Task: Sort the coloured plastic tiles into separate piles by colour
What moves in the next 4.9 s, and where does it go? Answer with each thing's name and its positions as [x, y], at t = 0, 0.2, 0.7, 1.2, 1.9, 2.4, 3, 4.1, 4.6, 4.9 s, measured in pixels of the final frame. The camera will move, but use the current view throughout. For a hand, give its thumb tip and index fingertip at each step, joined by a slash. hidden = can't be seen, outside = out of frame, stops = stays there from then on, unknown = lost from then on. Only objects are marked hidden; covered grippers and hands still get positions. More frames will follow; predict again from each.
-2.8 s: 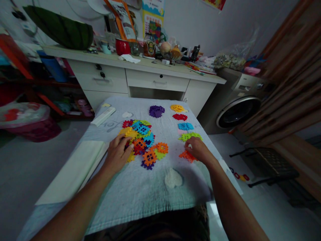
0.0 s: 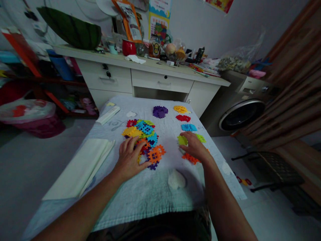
lime green solid tile: [183, 141] [190, 138] [188, 139] [188, 139] [188, 139] hidden hidden hidden hidden hidden
orange square window tile: [154, 155] [154, 155] [154, 155] [154, 156] [162, 142] [192, 143] [204, 153] [204, 153] hidden hidden
orange round gear tile: [160, 150] [160, 150] [160, 150] [160, 150] [160, 150] [160, 150] [160, 150] [165, 148] [193, 150] [194, 153]
left hand: [149, 161]/[146, 143] [150, 162]/[149, 146] [151, 164]/[152, 148] [153, 168]/[150, 144] [152, 151]/[151, 137] [147, 145]/[146, 137] [143, 143]/[142, 135] [149, 156]/[143, 135] [148, 154]/[143, 136] [149, 152]/[144, 135]
right hand: [181, 146]/[179, 136] [189, 141]/[188, 133] [180, 144]/[179, 137] [157, 156]/[154, 151] [165, 142]/[165, 139] [194, 140]/[194, 140] [205, 151]/[201, 150] [166, 153]/[163, 145] [192, 154]/[190, 144] [194, 158]/[193, 148]

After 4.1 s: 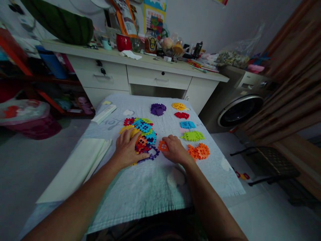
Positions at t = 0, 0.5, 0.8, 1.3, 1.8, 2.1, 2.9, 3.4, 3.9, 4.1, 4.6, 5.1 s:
orange round gear tile: [164, 146] [191, 147] [193, 150] [193, 150] [192, 151] [192, 151] hidden hidden hidden hidden hidden hidden
light blue gear tile: [151, 137] [151, 137] [151, 137] [151, 137] [151, 134] [153, 134] [182, 123] [182, 123] [185, 124] [185, 124] hidden hidden
lime green gear tile: hidden hidden hidden hidden hidden hidden [153, 131] [153, 131] [154, 130] [154, 132] [157, 130] [185, 132]
light blue square window tile: [145, 127] [145, 127] [145, 127] [145, 127] [145, 127] [145, 127] [145, 127] [145, 127] [145, 127] [145, 127] [153, 128] [159, 128]
left hand: [147, 154]/[141, 133] [147, 152]/[141, 134] [147, 151]/[141, 133] [146, 146]/[140, 130] [143, 142]/[137, 127] [143, 141]/[138, 127] stops
right hand: [165, 150]/[162, 142] [191, 151]/[189, 141] [193, 155]/[192, 145] [175, 149]/[174, 138] [149, 137]/[150, 128] [153, 138]/[151, 129] [183, 126]/[181, 120] [182, 128]/[182, 122] [151, 135]/[153, 128] [151, 136]/[153, 131] [163, 132]/[160, 133] [189, 128]/[186, 127]

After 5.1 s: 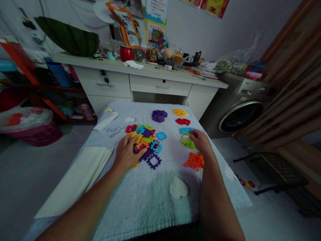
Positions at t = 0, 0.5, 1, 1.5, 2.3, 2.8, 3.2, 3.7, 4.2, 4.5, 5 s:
lime green gear tile: [187, 140] [196, 141] [195, 141] [194, 141] [192, 141] [196, 141] [196, 141] [196, 141] hidden hidden hidden
light blue square window tile: [161, 136] [161, 136] [161, 136] [161, 136] [161, 136] [160, 136] [162, 140] [166, 138] [196, 126] [196, 129] [195, 130]
right hand: [191, 136]/[188, 134] [202, 138]/[198, 137] [200, 138]/[199, 136] [192, 143]/[195, 137] [192, 137]/[193, 134] [163, 143]/[157, 136] [163, 144]/[161, 140] [168, 134]/[168, 137] [198, 123]/[198, 124] [198, 129]/[198, 128] [184, 128]/[183, 125]

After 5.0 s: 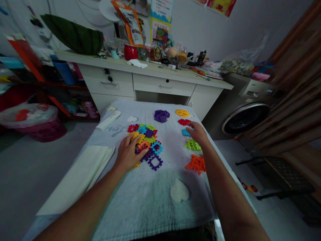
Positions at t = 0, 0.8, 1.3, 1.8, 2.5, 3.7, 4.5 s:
light blue open frame tile: [157, 148] [160, 144] [195, 127] [194, 130] [194, 131] [194, 131] hidden
small purple square tile: [149, 133] [149, 133] [149, 133] [149, 133] [149, 133] [160, 120] [159, 115]
right hand: [187, 129]/[185, 126] [161, 150]/[158, 138] [195, 132]/[194, 125] [198, 133]/[195, 128] [152, 137]/[149, 133] [160, 123]/[160, 122] [161, 116]/[158, 115]

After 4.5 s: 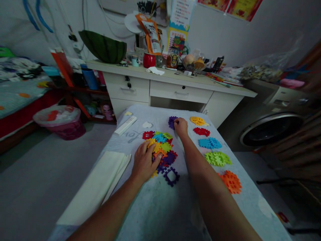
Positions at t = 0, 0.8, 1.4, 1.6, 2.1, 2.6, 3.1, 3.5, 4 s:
lime green open frame tile: [167, 136] [168, 136] [171, 133] [177, 133] [221, 149] [227, 160] stops
right hand: [177, 124]/[174, 122] [170, 141]/[169, 135] [177, 132]/[174, 132] [184, 133]/[181, 133] [228, 152]/[225, 151] [236, 166]/[228, 162] [208, 155]/[205, 152] [170, 165]/[170, 155] [175, 163]/[173, 162]

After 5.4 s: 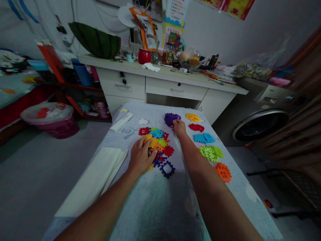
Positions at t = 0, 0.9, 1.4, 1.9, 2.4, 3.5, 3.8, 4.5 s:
lime green square tile: [162, 143] [162, 142] [166, 135] [175, 126] [205, 146] [214, 152] stops
right hand: [173, 122]/[171, 122] [166, 142]/[164, 141] [170, 135]/[170, 132] [179, 126]/[178, 123] [209, 146]/[208, 144] [229, 164]/[223, 164] [228, 165]/[223, 167] [228, 163]/[222, 166]

